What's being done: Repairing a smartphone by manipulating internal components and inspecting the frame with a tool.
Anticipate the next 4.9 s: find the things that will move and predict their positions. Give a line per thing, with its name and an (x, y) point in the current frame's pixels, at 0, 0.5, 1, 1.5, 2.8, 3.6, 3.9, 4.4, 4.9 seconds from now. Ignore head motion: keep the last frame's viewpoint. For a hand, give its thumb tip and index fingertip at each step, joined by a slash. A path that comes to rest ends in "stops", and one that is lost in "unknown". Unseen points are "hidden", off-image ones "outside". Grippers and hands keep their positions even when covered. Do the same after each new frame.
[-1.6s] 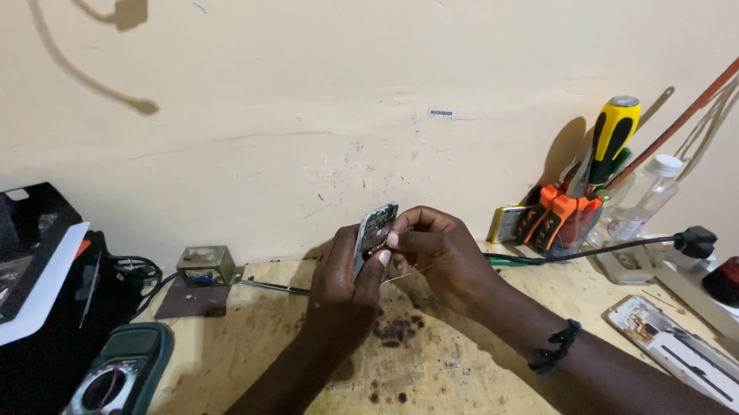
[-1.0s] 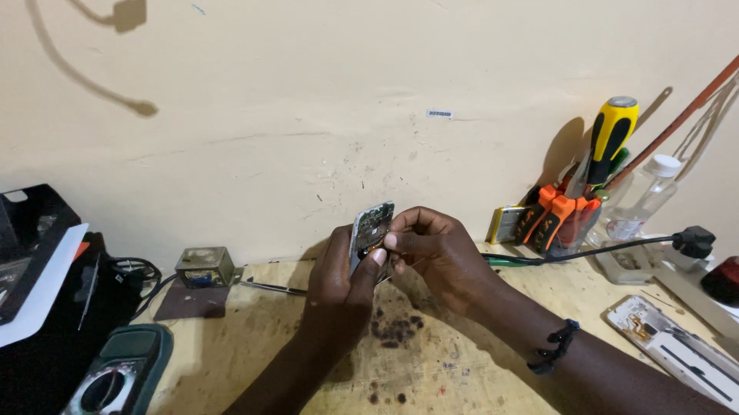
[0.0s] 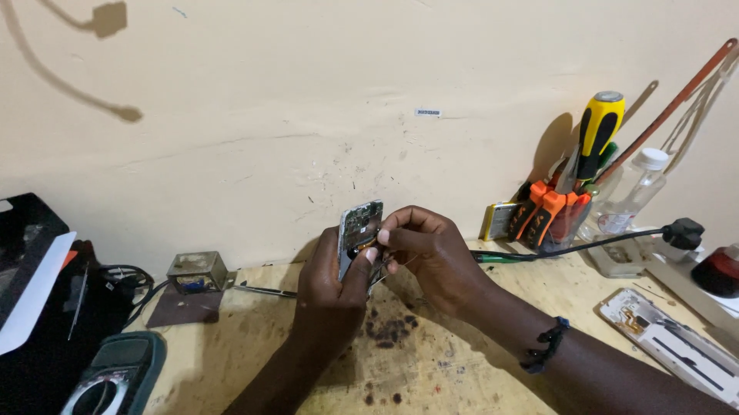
opened smartphone with exposed battery and circuit board: (360, 247) (360, 247) (360, 248) (362, 253) (336, 250) (389, 309) (374, 309) (338, 298) (329, 292)
left hand: (367, 251)/(369, 234) (367, 252)/(371, 238) (367, 252)/(375, 237) (371, 254)/(380, 237) (338, 235)/(343, 218) (385, 269)/(390, 290) (382, 284)/(385, 299) (352, 270)/(351, 288) (351, 267)/(340, 281)
right hand: (379, 235)/(383, 237) (378, 235)/(383, 238) (380, 235)/(382, 233) (381, 236)/(386, 238) (363, 259)/(370, 247) (388, 266)/(374, 244) (374, 256)/(365, 243) (364, 267)/(359, 254) (339, 321)/(339, 309)

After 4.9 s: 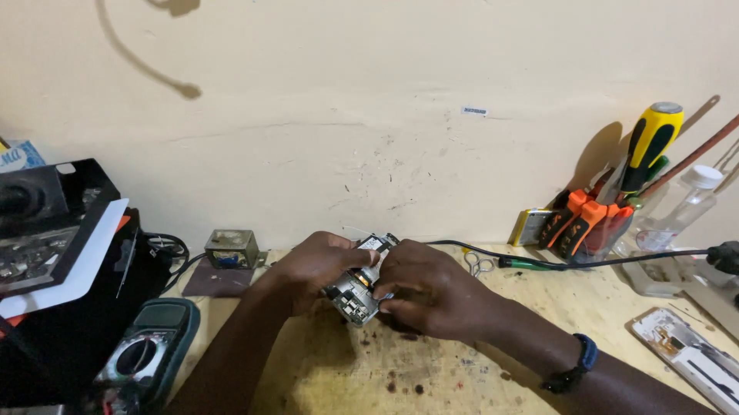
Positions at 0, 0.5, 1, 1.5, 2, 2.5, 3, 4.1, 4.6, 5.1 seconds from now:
opened smartphone with exposed battery and circuit board: (364, 279) (357, 275) (338, 240) (341, 242) (376, 253) (383, 254) (383, 254) (386, 243) (375, 232) (371, 229)
left hand: (385, 257)/(372, 271) (369, 249)/(338, 264) (337, 218)/(334, 234) (338, 217)/(343, 233) (370, 230)/(376, 243) (379, 229)/(391, 240) (384, 230)/(397, 238) (382, 222)/(383, 225) (362, 210)/(366, 211) (367, 202)/(372, 201)
right hand: (374, 307)/(375, 296) (386, 281)/(383, 278) (343, 303)/(335, 299) (362, 312)/(367, 306) (408, 279)/(403, 270) (412, 261)/(402, 254) (419, 264)/(403, 254) (400, 248)/(403, 238) (411, 243)/(409, 233) (403, 250)/(399, 238)

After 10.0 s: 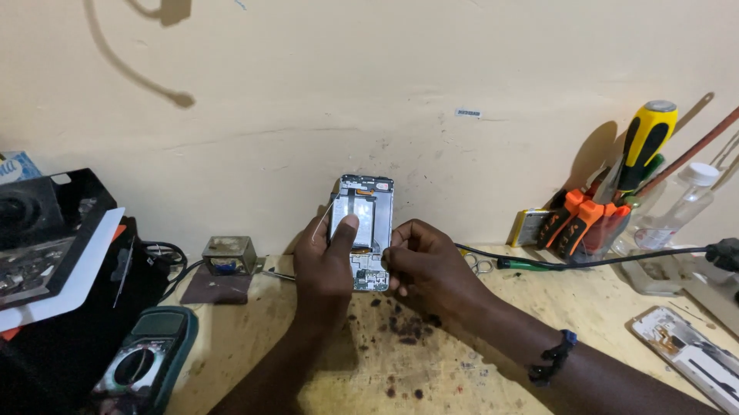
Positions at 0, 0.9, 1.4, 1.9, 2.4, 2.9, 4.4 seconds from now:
left hand: (354, 211)/(361, 208) (347, 207)/(354, 203) (361, 205)/(347, 202) (364, 210)/(352, 201) (360, 208)/(357, 201) (358, 214)/(361, 206) (368, 204)/(353, 197)

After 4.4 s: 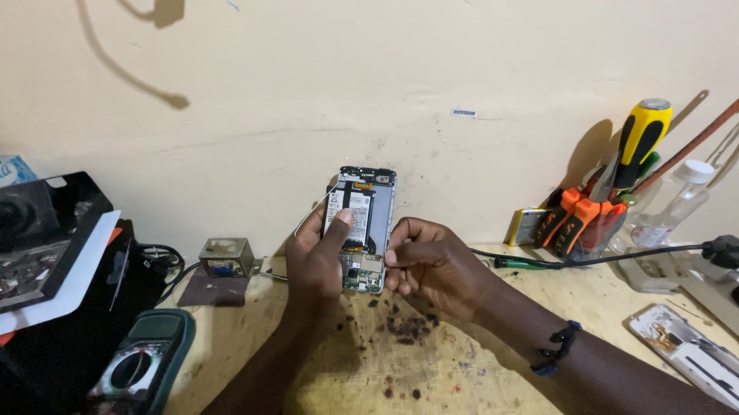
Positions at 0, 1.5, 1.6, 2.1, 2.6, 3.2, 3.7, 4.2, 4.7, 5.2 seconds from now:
left hand: (364, 205)/(350, 197) (347, 211)/(355, 208) (345, 207)/(350, 207) (352, 212)/(356, 211) (350, 207)/(352, 204) (357, 205)/(364, 205) (358, 211)/(365, 206) (356, 211)/(364, 202) (350, 216)/(356, 204) (354, 225)/(356, 221)
right hand: (388, 256)/(387, 252) (385, 254)/(382, 249) (384, 254)/(383, 248) (383, 254)/(382, 249) (381, 257)/(382, 252) (387, 257)/(382, 256) (386, 260)/(387, 259) (389, 257)/(387, 257) (385, 252)/(387, 244) (396, 244)/(399, 240)

